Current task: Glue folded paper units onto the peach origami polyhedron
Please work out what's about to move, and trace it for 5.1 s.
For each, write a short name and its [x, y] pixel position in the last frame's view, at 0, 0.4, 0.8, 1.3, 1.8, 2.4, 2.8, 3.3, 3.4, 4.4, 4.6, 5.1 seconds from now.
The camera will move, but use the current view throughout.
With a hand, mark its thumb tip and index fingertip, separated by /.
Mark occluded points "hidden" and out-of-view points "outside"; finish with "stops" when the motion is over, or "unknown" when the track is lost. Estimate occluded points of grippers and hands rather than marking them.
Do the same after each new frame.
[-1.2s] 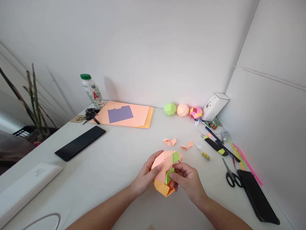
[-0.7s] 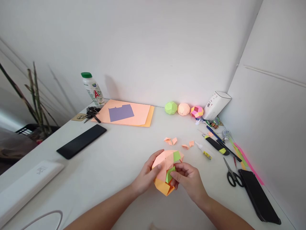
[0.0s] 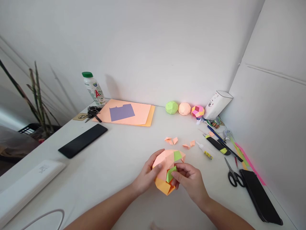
left hand: [162, 161]/[163, 151] [162, 161]/[164, 151] [162, 161]/[164, 151] [162, 161]/[164, 151] [162, 160]/[164, 151] [162, 160]/[163, 150] [164, 161]/[166, 154] [172, 187]/[167, 150] [172, 189]/[169, 153] [175, 186]/[173, 155] stops
right hand: [172, 171]/[172, 168] [174, 169]/[173, 168] [174, 168]/[177, 169] [174, 169]/[175, 169] [175, 168]/[176, 168] [175, 168]/[177, 164] [177, 165]/[181, 166] [176, 163]/[181, 166] [176, 164]/[180, 166] [174, 171]/[172, 166] [173, 171]/[172, 167] [174, 177]/[170, 168]

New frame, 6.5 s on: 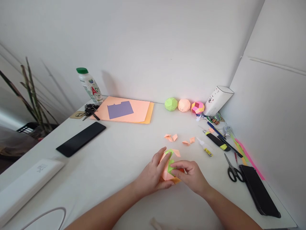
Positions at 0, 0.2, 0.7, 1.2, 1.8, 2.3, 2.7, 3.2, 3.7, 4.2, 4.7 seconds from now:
left hand: [175, 184]/[172, 153] [175, 183]/[172, 153] [174, 182]/[171, 152] [174, 183]/[171, 152] [173, 183]/[169, 150] [173, 181]/[171, 152] [173, 181]/[172, 153] [173, 181]/[175, 156] [174, 182]/[173, 155] [168, 165]/[161, 146] [174, 188]/[167, 149]
right hand: [172, 170]/[169, 170] [172, 171]/[169, 169] [174, 174]/[167, 168] [173, 174]/[166, 169] [172, 172]/[170, 171] [173, 168]/[172, 172] [173, 167]/[171, 172] [173, 168]/[173, 169] [173, 166]/[175, 168] [175, 165]/[173, 156] [176, 167]/[178, 160]

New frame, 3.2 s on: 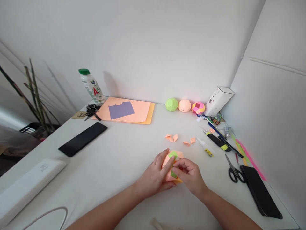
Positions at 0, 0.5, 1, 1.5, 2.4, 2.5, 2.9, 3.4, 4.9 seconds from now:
peach, orange and green origami polyhedron: [173, 166] [174, 166] [170, 163] [173, 168] [174, 164] [174, 163] [171, 164] [172, 167] [166, 156]
left hand: [174, 181]/[176, 156] [174, 182]/[173, 155] [169, 165]/[162, 146] [174, 188]/[167, 149] [168, 169]/[165, 146] [167, 167]/[164, 146] [173, 181]/[166, 148] [174, 189]/[168, 150] [150, 146]/[170, 149]
right hand: [174, 168]/[173, 169] [174, 166]/[176, 168] [175, 165]/[174, 156] [177, 167]/[178, 160] [182, 159]/[178, 156] [180, 161]/[178, 157] [178, 164]/[175, 159] [176, 170]/[174, 163] [193, 146]/[195, 139]

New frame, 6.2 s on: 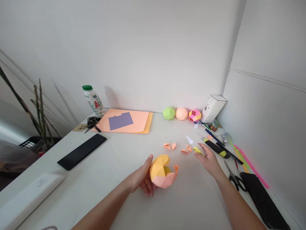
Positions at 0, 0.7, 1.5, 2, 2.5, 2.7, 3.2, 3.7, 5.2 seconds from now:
peach, orange and green origami polyhedron: [163, 171] [166, 165] [164, 167] [162, 164] [161, 161] [161, 161] [163, 162] [165, 171] [167, 174]
small glue bottle with yellow label: [196, 148] [177, 161] [176, 161] [175, 163] [174, 164] [174, 165] [168, 168] [176, 174] [165, 171]
left hand: [152, 154]/[164, 173] [169, 185]/[160, 153] [168, 176]/[172, 181] [153, 163]/[159, 166] [148, 155]/[156, 158] [148, 153]/[156, 156] [156, 151]/[157, 161] [160, 164]/[163, 173] [165, 173]/[160, 195]
right hand: [196, 152]/[195, 146] [185, 165]/[180, 171] [186, 166]/[185, 158] [188, 166]/[186, 159] [188, 166]/[185, 160] [187, 166]/[184, 160] [185, 163]/[180, 159] [185, 171]/[181, 165] [190, 182]/[188, 171]

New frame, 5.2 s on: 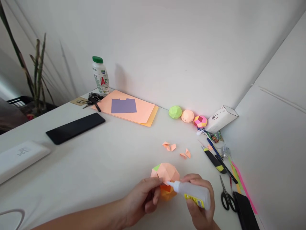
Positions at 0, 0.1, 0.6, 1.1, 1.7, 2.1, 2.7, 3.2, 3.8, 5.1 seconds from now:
small glue bottle with yellow label: [191, 193] [191, 194] [191, 195] [190, 197] [189, 201] [189, 205] [188, 206] [189, 206] [189, 203] [187, 206]
left hand: [163, 177]/[154, 201] [164, 179]/[154, 202] [167, 179]/[159, 203] [166, 179]/[159, 202] [167, 179]/[159, 202] [167, 179]/[158, 204] [166, 179]/[158, 203] [167, 179]/[160, 199] [166, 179]/[158, 202] [166, 178]/[159, 203]
right hand: [193, 197]/[193, 184] [192, 199]/[193, 185] [192, 201]/[192, 185] [189, 205]/[192, 189] [186, 212]/[191, 194] [183, 215]/[189, 197] [183, 216]/[190, 197] [182, 215]/[189, 197] [183, 212]/[189, 195] [182, 215]/[188, 197]

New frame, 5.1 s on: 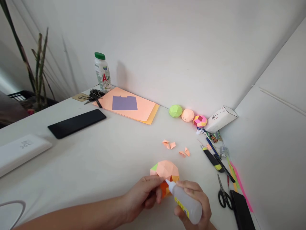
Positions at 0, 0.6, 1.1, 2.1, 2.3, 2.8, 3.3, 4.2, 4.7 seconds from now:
small glue bottle with yellow label: [185, 201] [186, 199] [194, 189] [190, 183] [190, 183] [193, 197] [192, 208] stops
left hand: [165, 175]/[157, 198] [166, 176]/[158, 198] [163, 175]/[157, 198] [170, 188]/[168, 199] [168, 188]/[171, 193] [168, 190]/[169, 196] stops
right hand: [180, 210]/[187, 192] [182, 205]/[187, 189] [196, 191]/[195, 181] [192, 183]/[189, 177] [192, 184]/[189, 178] [193, 207]/[193, 187] [186, 222]/[191, 196] [181, 224]/[191, 199] [180, 223]/[190, 198]

